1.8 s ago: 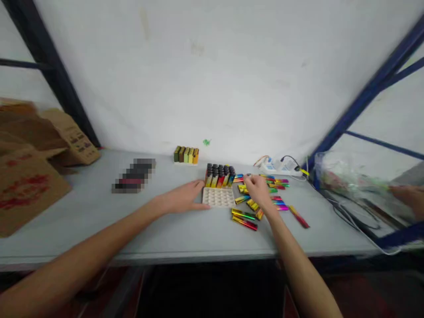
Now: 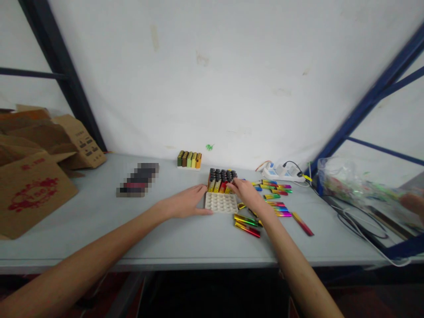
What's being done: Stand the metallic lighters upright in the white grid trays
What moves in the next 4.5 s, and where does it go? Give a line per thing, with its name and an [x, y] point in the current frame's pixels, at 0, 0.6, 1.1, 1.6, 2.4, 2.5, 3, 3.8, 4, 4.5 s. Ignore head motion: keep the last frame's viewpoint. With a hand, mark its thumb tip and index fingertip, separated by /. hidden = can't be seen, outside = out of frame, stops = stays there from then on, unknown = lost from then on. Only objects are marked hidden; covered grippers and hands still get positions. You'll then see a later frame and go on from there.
gold metallic lighter: hidden hidden hidden [258, 187] [251, 178] [253, 179] [250, 181] [242, 184] stops
right hand: [226, 185]/[230, 189] [248, 182]/[248, 186] [255, 187]/[252, 185] [256, 187]/[256, 187] [246, 178]/[247, 179] [247, 177]/[246, 181] [243, 177]/[255, 190] [240, 182]/[248, 194] [239, 183]/[248, 194] [237, 182]/[243, 191]

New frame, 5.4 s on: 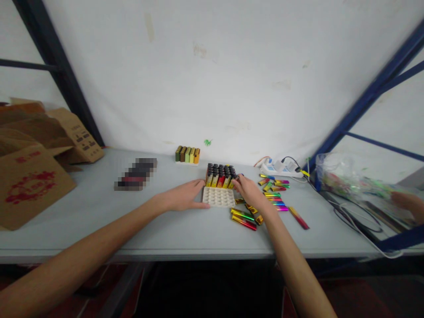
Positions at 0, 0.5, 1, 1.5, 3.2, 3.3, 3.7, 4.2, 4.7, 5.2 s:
blue and gold metallic lighter: hidden hidden hidden [263, 181] hidden [239, 177] [239, 182] [238, 183] [233, 180] [237, 184]
left hand: [210, 206]/[209, 188] [210, 207]/[208, 189] [211, 206]/[208, 190] [211, 204]/[209, 187] [212, 203]/[209, 193] [211, 202]/[208, 193] [210, 201]/[208, 194] [209, 202]/[208, 194] [209, 201]/[209, 196] [209, 202]/[209, 197]
right hand: [233, 182]/[234, 186] [232, 187]/[233, 188] [262, 177]/[262, 171] [261, 180]/[261, 180] unknown

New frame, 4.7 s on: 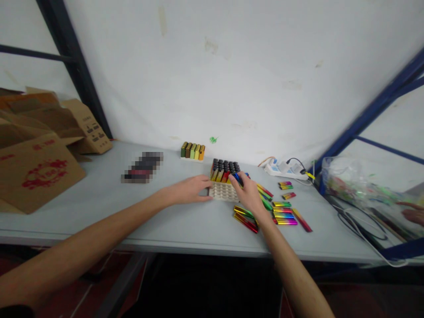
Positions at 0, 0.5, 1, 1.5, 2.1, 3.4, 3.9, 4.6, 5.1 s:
blue and gold metallic lighter: [237, 178] [241, 183] [233, 181] [230, 182] [227, 188] [229, 183] [227, 184] [226, 186] [225, 187]
left hand: [212, 198]/[213, 193] [212, 198]/[212, 194] [212, 198]/[212, 195] [216, 199]/[212, 194] [226, 198]/[218, 197] [222, 195]/[221, 197] [225, 201]/[218, 201] stops
right hand: [230, 176]/[234, 184] [235, 181]/[241, 191] [228, 179]/[230, 185] [233, 173]/[235, 184] [227, 178]/[229, 189] [228, 178]/[229, 186] [224, 183]/[229, 174] [224, 184]/[228, 170] [223, 186]/[224, 177]

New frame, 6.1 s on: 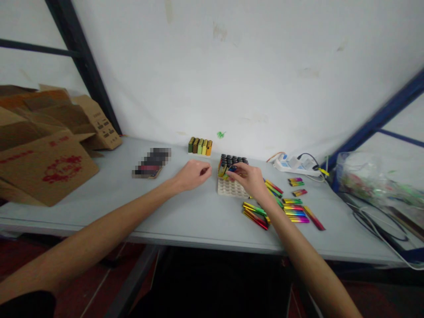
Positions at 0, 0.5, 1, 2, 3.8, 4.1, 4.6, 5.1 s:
blue and gold metallic lighter: hidden hidden [251, 180] [266, 162] hidden [257, 176] [241, 174] [227, 173]
left hand: [211, 169]/[205, 178] [215, 173]/[208, 181] [225, 200]/[225, 189] [224, 189]/[219, 187] [225, 192]/[220, 191] [224, 192]/[220, 191] stops
right hand: [226, 172]/[229, 171] [222, 175]/[224, 177] [244, 171]/[245, 175] [269, 162]/[261, 163] unknown

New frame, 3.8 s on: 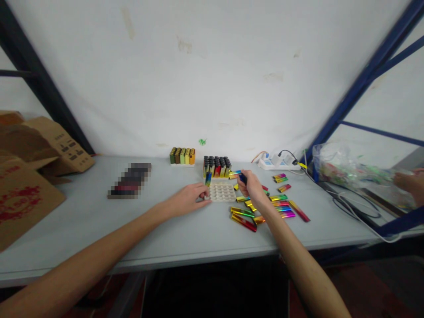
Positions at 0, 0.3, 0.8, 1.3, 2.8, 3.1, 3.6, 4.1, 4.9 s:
blue and gold metallic lighter: hidden [240, 179] [224, 180] [210, 181] stops
red and gold metallic lighter: hidden hidden hidden hidden [236, 177] [238, 178] [240, 171] [236, 183] [230, 184]

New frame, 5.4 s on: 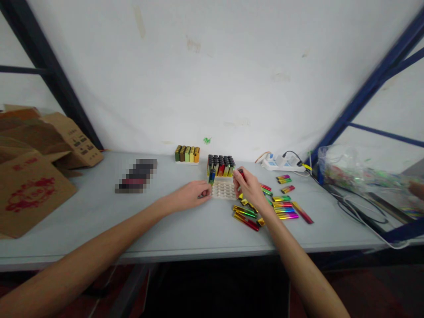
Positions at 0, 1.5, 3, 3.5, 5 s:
red and gold metallic lighter: [238, 178] [241, 181] [218, 183] [212, 178] [212, 178]
green and gold metallic lighter: hidden hidden hidden [242, 189] [243, 176]
left hand: [210, 197]/[207, 199] [209, 196]/[207, 199] [216, 199]/[215, 201] [211, 194]/[209, 197] [211, 195]/[207, 198]
right hand: [233, 171]/[235, 181] [240, 173]/[242, 184] [214, 185]/[216, 184] [240, 179]/[241, 179] [234, 169]/[241, 184]

